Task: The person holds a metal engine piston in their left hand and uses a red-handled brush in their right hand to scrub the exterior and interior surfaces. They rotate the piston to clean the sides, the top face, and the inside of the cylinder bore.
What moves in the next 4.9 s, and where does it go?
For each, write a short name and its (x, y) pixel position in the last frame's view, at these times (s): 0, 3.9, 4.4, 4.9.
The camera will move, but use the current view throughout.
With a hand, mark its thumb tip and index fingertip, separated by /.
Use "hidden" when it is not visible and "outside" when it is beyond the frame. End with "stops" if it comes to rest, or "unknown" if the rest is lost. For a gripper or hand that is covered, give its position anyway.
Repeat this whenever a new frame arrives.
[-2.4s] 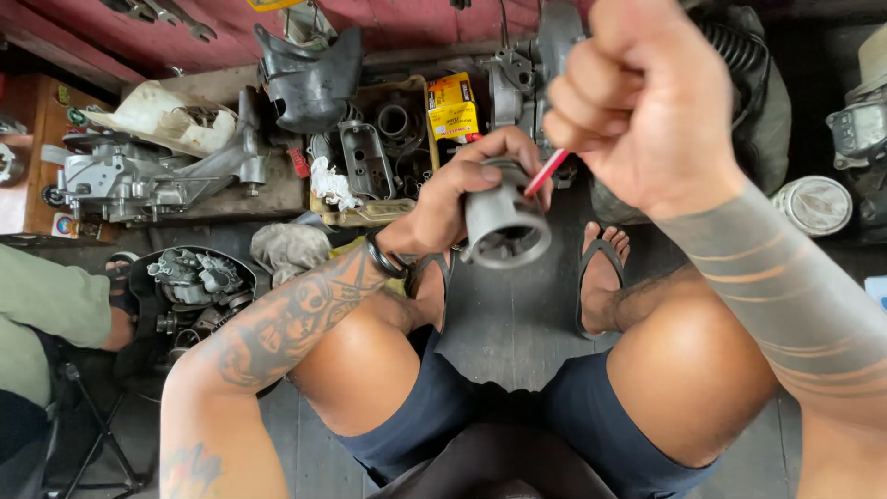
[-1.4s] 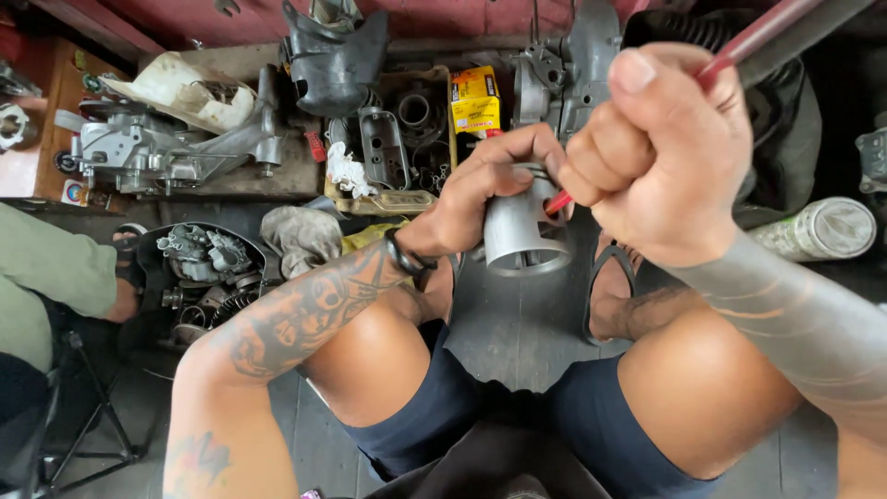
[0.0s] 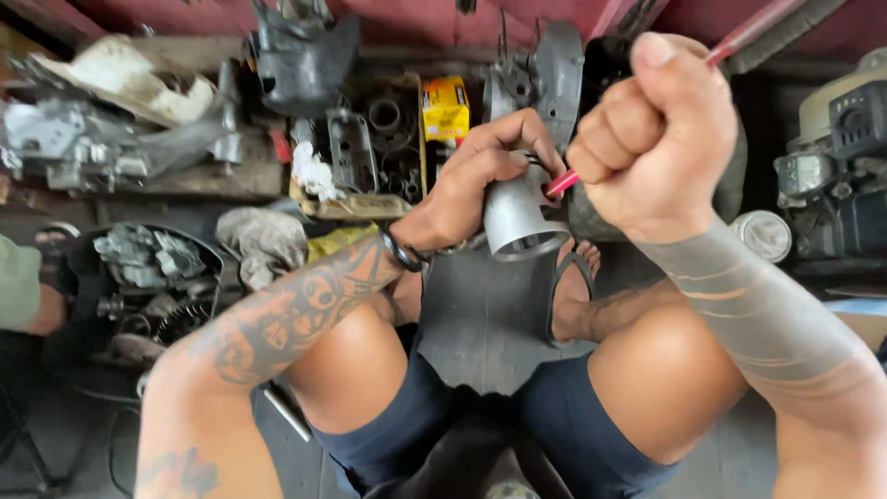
silver metal engine piston: (523, 215) (509, 171) (485, 105) (491, 116)
red-handled brush: (693, 72) (727, 144) (659, 126) (629, 164)
left hand: (520, 170)/(550, 169) (480, 120)/(514, 116) (451, 102)/(446, 86) (482, 113)/(440, 110)
right hand: (647, 52)/(670, 103) (773, 83)/(783, 131) (645, 129)/(632, 126) (608, 166)/(615, 164)

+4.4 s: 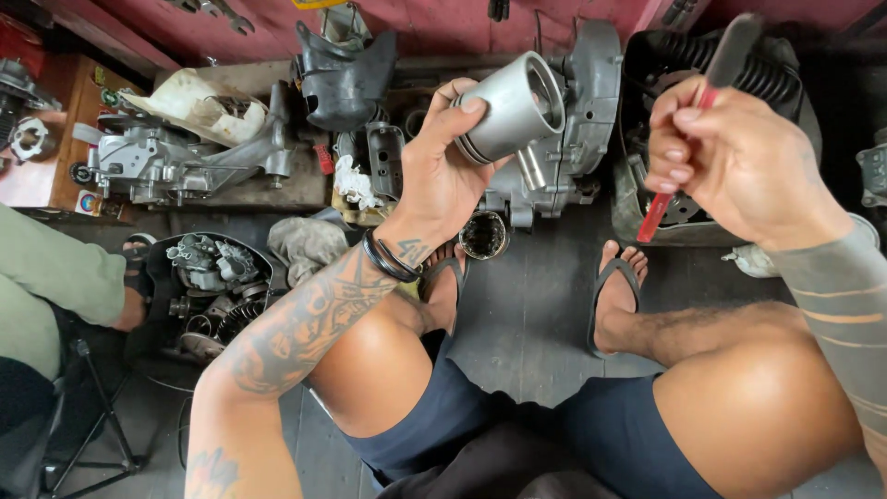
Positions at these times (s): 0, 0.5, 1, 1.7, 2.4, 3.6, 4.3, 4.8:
silver metal engine piston: (509, 109) (515, 121) (526, 127) (512, 103) (540, 147) (538, 140) (527, 124) (521, 125)
red-handled brush: (697, 122) (666, 163) (732, 93) (734, 109) (654, 153) (653, 139) stops
left hand: (473, 109)/(469, 94) (504, 118)/(465, 117) (529, 139)/(483, 130) (491, 97)/(473, 94) (515, 112)/(557, 129) (532, 130)/(532, 115) (542, 150)/(496, 93) (551, 168)/(505, 85)
right hand: (682, 126)/(667, 123) (642, 166)/(650, 164) (673, 103)/(687, 101) (715, 112)/(713, 116) (635, 158)/(622, 138) (635, 147)/(625, 125) (632, 142)/(629, 123) (630, 146)/(622, 127)

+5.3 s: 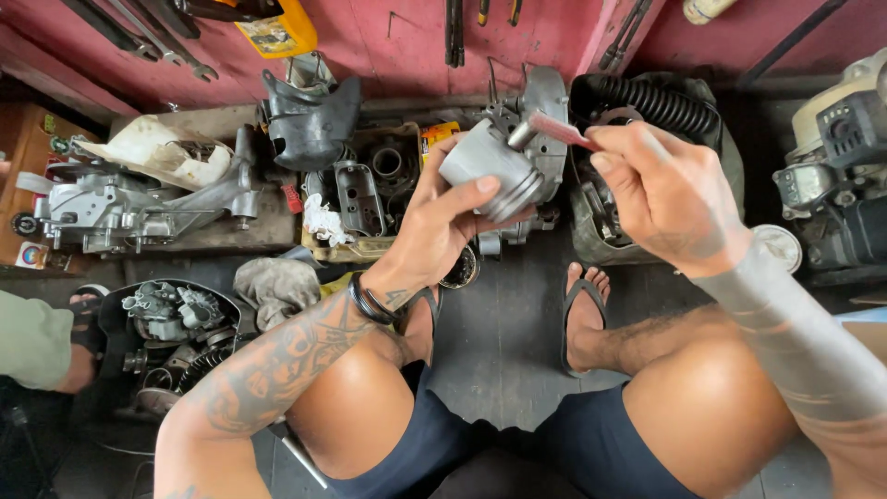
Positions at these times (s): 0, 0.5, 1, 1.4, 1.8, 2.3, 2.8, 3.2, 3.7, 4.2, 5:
silver metal engine piston: (491, 172) (493, 192) (494, 196) (493, 179) (482, 167) (489, 176) (479, 176) (490, 192) (495, 195) (492, 196) (514, 206)
red-handled brush: (610, 152) (589, 182) (599, 179) (600, 183) (610, 161) (596, 186) (616, 179) (658, 146) (650, 178) (657, 180) (625, 209)
left hand: (491, 184)/(476, 138) (471, 160)/(525, 177) (475, 161)/(549, 173) (473, 172)/(506, 160) (510, 205)/(468, 129) (488, 192)/(483, 163) (491, 214)/(464, 133) (498, 229)/(474, 159) (500, 233)/(478, 160) (495, 224)/(482, 168) (457, 228)/(512, 203)
right hand: (604, 159)/(597, 137) (577, 187)/(569, 162) (589, 180)/(579, 163) (593, 180)/(586, 155) (599, 168)/(595, 156) (581, 191)/(573, 179) (606, 188)/(588, 174) (627, 154)/(610, 155) (630, 187)/(612, 186) (631, 188)/(613, 188) (607, 224)/(579, 226)

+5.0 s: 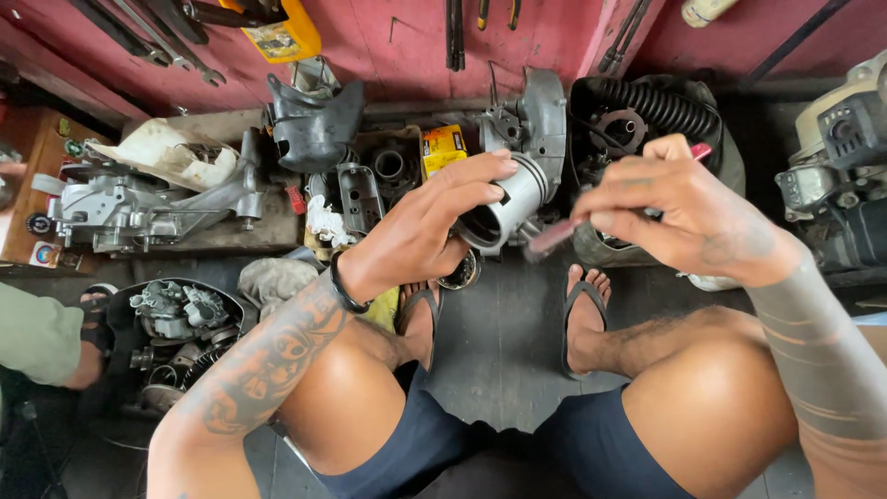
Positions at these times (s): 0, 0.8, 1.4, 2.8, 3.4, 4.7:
silver metal engine piston: (503, 202) (492, 220) (485, 222) (487, 205) stops
red-handled brush: (613, 205) (642, 177) (639, 165) (609, 217) (615, 223) (621, 242)
left hand: (449, 226)/(499, 199) (461, 242)/(509, 190) (476, 244)/(496, 179) (488, 228)/(493, 158) (488, 227)/(495, 167) (461, 231)/(505, 177)
right hand: (594, 220)/(568, 222) (599, 189)/(589, 195) (605, 168)/(588, 168) (570, 206)/(567, 189) (587, 209)/(583, 201) (576, 236)/(584, 236)

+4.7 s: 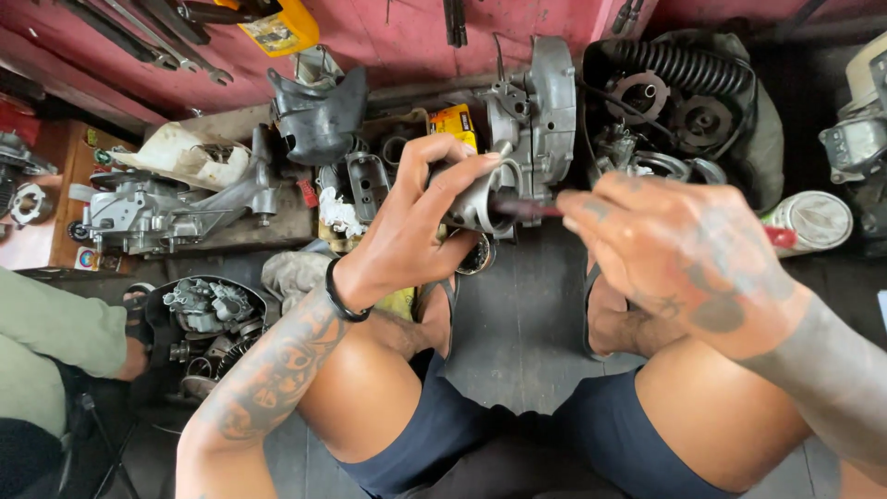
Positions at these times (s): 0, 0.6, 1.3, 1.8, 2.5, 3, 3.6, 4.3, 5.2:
silver metal engine piston: (477, 195) (457, 196) (481, 196) (493, 201) (486, 200) (488, 205) (487, 212) (495, 207) (494, 204)
red-handled brush: (624, 220) (601, 220) (591, 216) (588, 212) (596, 212) (618, 173) (634, 151) (623, 153) (630, 146)
left hand: (456, 218)/(491, 159) (437, 215)/(482, 172) (475, 221)/(494, 154) (467, 215)/(492, 187) (481, 220)/(489, 179) (492, 233)/(489, 174) (497, 238)/(491, 180) (500, 243)/(488, 181) (496, 240)/(486, 174)
right hand: (575, 217)/(584, 216) (555, 228)/(545, 226) (558, 212)/(548, 218) (550, 222)/(560, 230) (572, 226)/(564, 224) (592, 188)/(572, 171) (607, 164)/(584, 156) (595, 164)/(573, 158) (607, 141)/(576, 147)

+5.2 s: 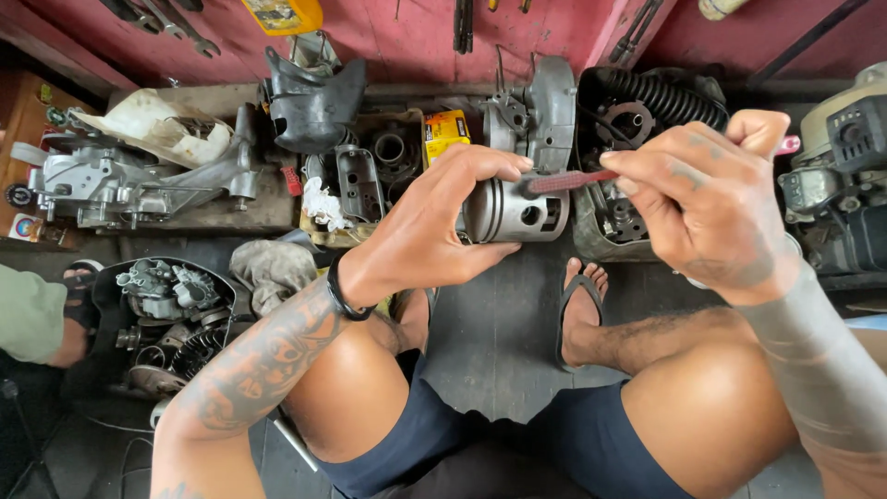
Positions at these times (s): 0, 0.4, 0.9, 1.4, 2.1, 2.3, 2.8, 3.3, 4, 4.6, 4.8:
silver metal engine piston: (516, 209) (514, 210) (507, 208) (514, 214) (508, 207) (499, 198) (505, 201) (512, 221) (508, 228) (509, 233) (506, 224)
red-handled brush: (651, 168) (645, 168) (641, 172) (641, 171) (688, 148) (677, 167) (639, 208) (639, 175) (608, 202) (613, 182) (618, 176)
left hand: (512, 246)/(515, 180) (511, 246)/(512, 182) (508, 246)/(505, 173) (512, 256)/(514, 173) (511, 247)/(502, 169) (510, 236)/(499, 165) (496, 231)/(511, 167) (505, 259)/(519, 177) (506, 269)/(511, 164) (508, 270)/(515, 172) (505, 264)/(510, 164)
right hand: (629, 161)/(601, 163) (612, 169)/(595, 164) (616, 165)/(594, 169) (611, 167)/(589, 171) (654, 149)/(635, 139) (655, 169)/(635, 168) (618, 210)/(589, 209) (615, 176)/(585, 185) (586, 202)/(562, 200) (586, 184)/(567, 185) (589, 176)/(568, 179)

